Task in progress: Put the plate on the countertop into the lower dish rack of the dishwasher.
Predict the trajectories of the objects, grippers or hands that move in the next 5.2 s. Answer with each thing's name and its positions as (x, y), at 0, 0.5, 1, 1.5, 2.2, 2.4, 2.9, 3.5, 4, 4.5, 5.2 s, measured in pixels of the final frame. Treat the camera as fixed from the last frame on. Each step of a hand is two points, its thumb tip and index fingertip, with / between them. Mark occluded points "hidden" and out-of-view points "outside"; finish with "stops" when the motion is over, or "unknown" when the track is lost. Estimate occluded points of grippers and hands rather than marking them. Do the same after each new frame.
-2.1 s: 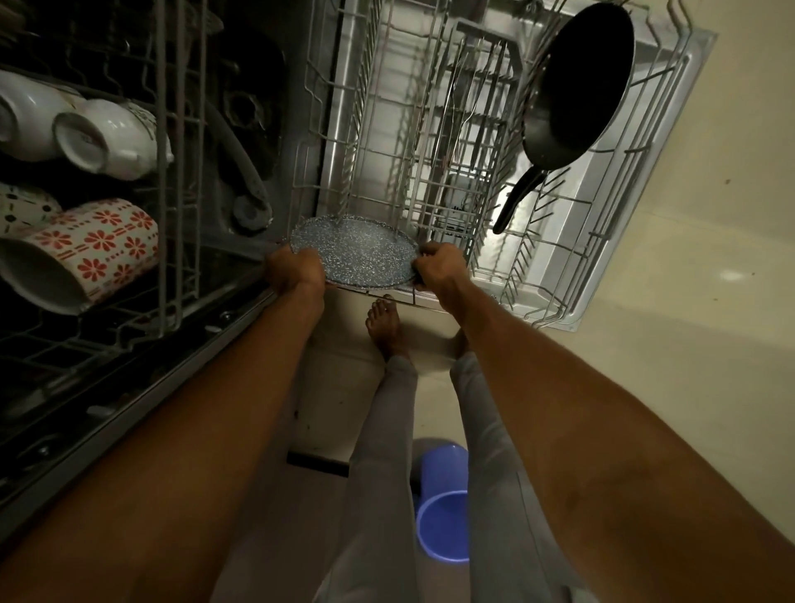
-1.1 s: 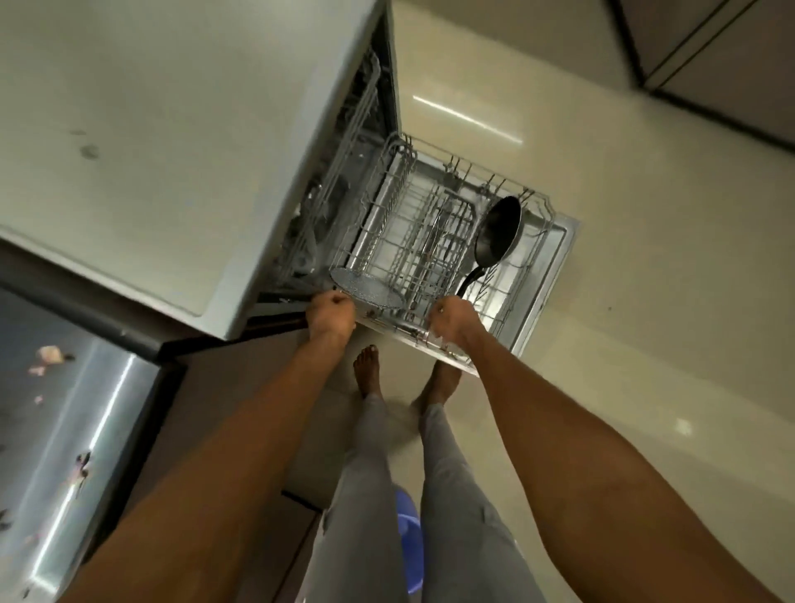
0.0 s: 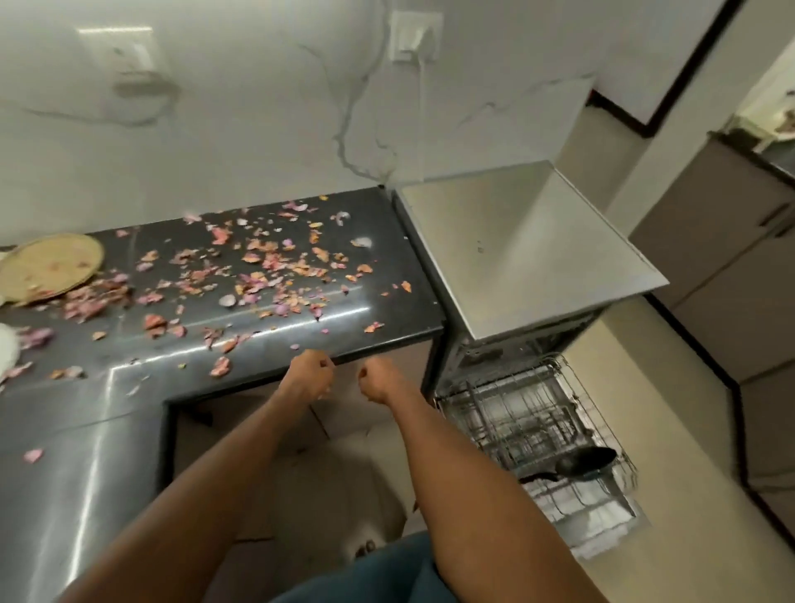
tan speckled plate: (47, 267) (47, 267) (47, 267) (47, 267) (47, 267) (53, 264) (51, 256) (121, 245) (180, 244) (323, 265) (485, 345)
left hand: (323, 371)/(330, 382) (193, 345)/(202, 351) (124, 366)/(113, 369) (62, 346)/(62, 344) (18, 281)/(1, 285) (14, 288)/outside (4, 282)/(4, 278) (53, 274)/(64, 257) (113, 268)/(121, 249) (261, 283)/(274, 272) (444, 323)/(440, 333)
right hand: (367, 379)/(365, 385) (245, 330)/(241, 339) (158, 312)/(158, 319) (120, 297)/(105, 297) (90, 296)/(73, 278) (91, 298)/(72, 279) (100, 252)/(95, 238) (156, 221)/(143, 223) (215, 223)/(192, 215) (367, 262)/(360, 259) (542, 362)/(539, 364)

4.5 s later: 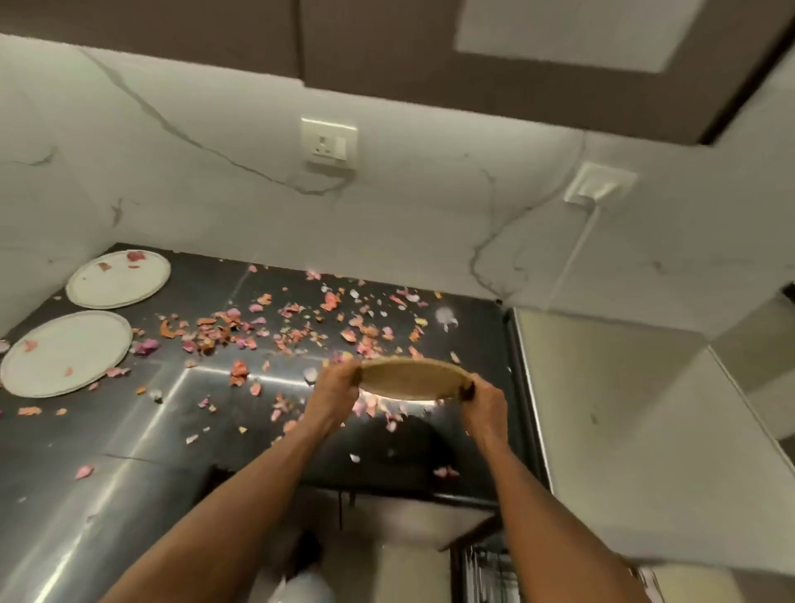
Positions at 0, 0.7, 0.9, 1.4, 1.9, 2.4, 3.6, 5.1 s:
tan speckled plate: (414, 378) (581, 570) outside outside outside outside outside outside
left hand: (347, 384)/(364, 378) (535, 524)/(528, 537) (566, 596)/outside outside outside (540, 570)/(536, 565) (529, 563)/(532, 566) (544, 560)/(537, 554)
right hand: (463, 399)/(457, 391) outside outside outside outside outside outside outside

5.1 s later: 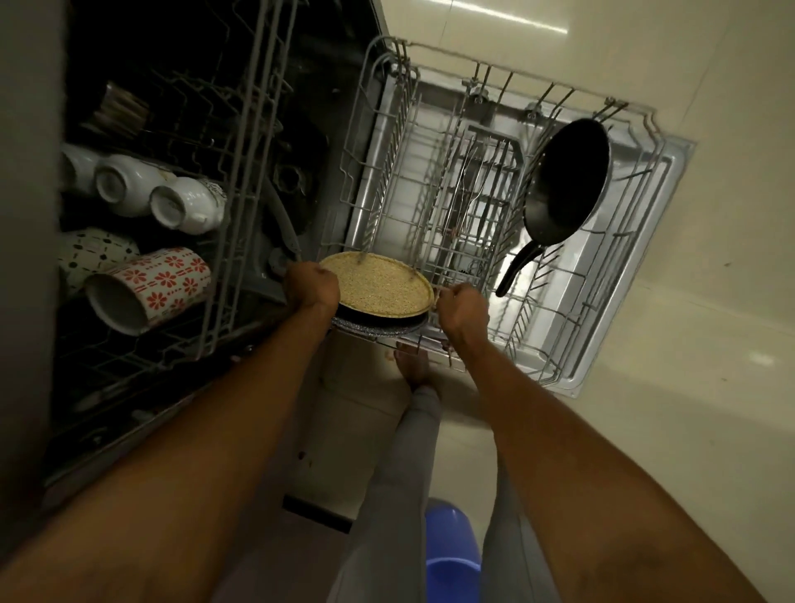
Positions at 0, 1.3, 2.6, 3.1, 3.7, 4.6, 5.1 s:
tan speckled plate: (376, 285) (363, 274) stops
left hand: (316, 275)/(313, 273) outside outside outside outside outside outside
right hand: (448, 290)/(447, 301) outside outside outside outside outside outside

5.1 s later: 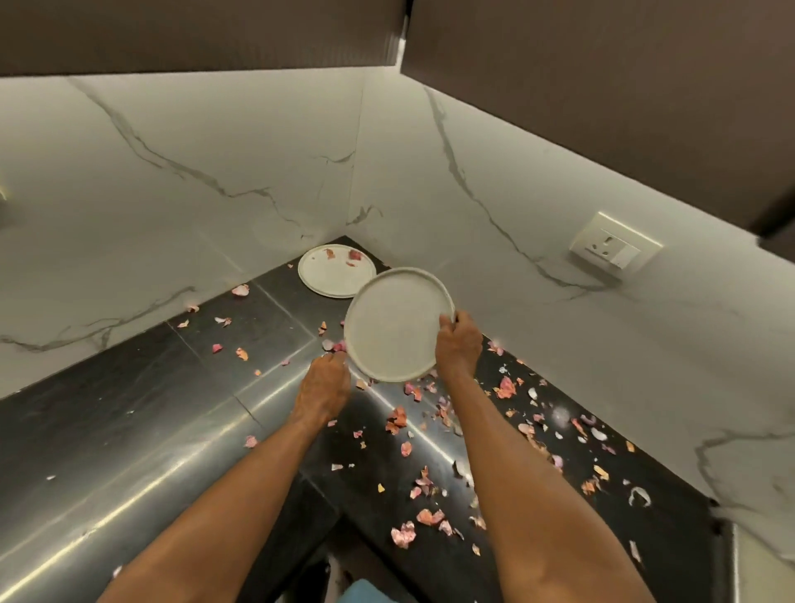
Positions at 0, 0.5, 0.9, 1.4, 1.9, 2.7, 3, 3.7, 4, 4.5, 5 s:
white round plate: (399, 324) (465, 496) outside outside outside outside outside outside outside stops
left hand: (340, 363)/(345, 368) (403, 473)/(402, 488) outside outside outside outside outside outside outside outside outside
right hand: (447, 316)/(443, 322) (532, 506)/(523, 501) outside outside outside outside outside outside outside outside outside

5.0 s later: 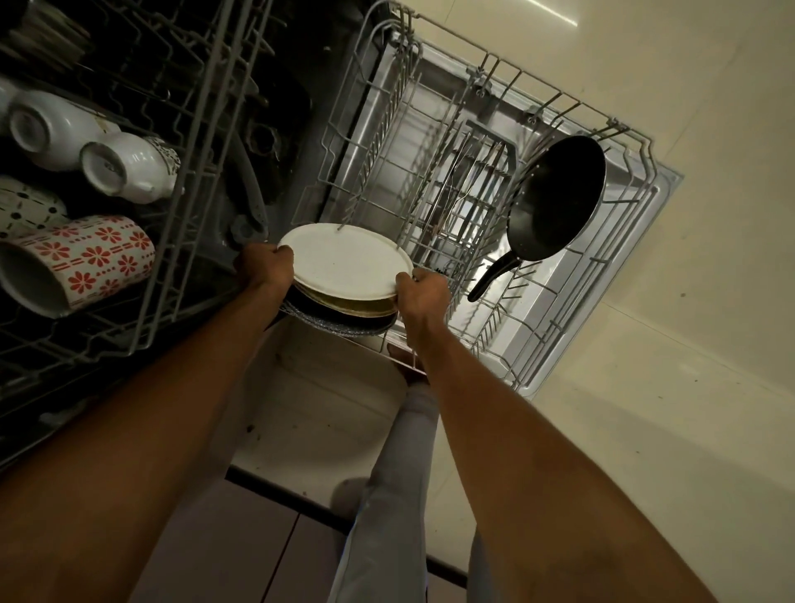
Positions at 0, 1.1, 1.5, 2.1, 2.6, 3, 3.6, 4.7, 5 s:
left hand: (281, 251)/(281, 253) (288, 260)/(277, 255) (279, 258)/(278, 252) (297, 240)/(284, 236) (309, 303)/(308, 305) (368, 593)/(374, 565) outside outside outside
right hand: (401, 279)/(402, 281) (404, 290)/(406, 292) (395, 303)/(400, 302) (407, 287)/(404, 289) (430, 318)/(428, 339) (506, 467)/(484, 489) outside outside outside

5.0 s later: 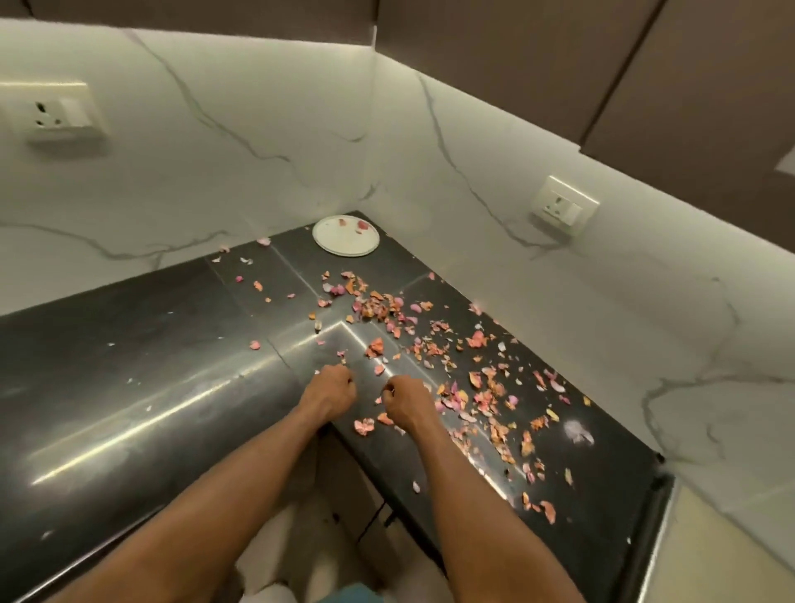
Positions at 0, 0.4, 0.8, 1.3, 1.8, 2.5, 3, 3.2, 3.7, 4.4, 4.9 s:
white round plate: (345, 235) (345, 235) (345, 235) (345, 235) (340, 259) (388, 273) (442, 305) (456, 329) (487, 420) outside outside
left hand: (347, 386)/(346, 397) (336, 340)/(337, 349) (339, 283)/(342, 289) (336, 258)/(339, 245) (335, 300)/(340, 284) (351, 266)/(343, 263) (394, 294)/(398, 293) (399, 325)/(408, 321) (441, 391)/(436, 395) (444, 602)/outside outside
right hand: (389, 395)/(385, 402) (369, 351)/(368, 360) (371, 296)/(368, 303) (355, 270)/(353, 270) (359, 271)/(363, 278) (409, 292)/(413, 288) (473, 331)/(474, 320) (488, 364)/(488, 347) (528, 468)/(536, 462) outside outside

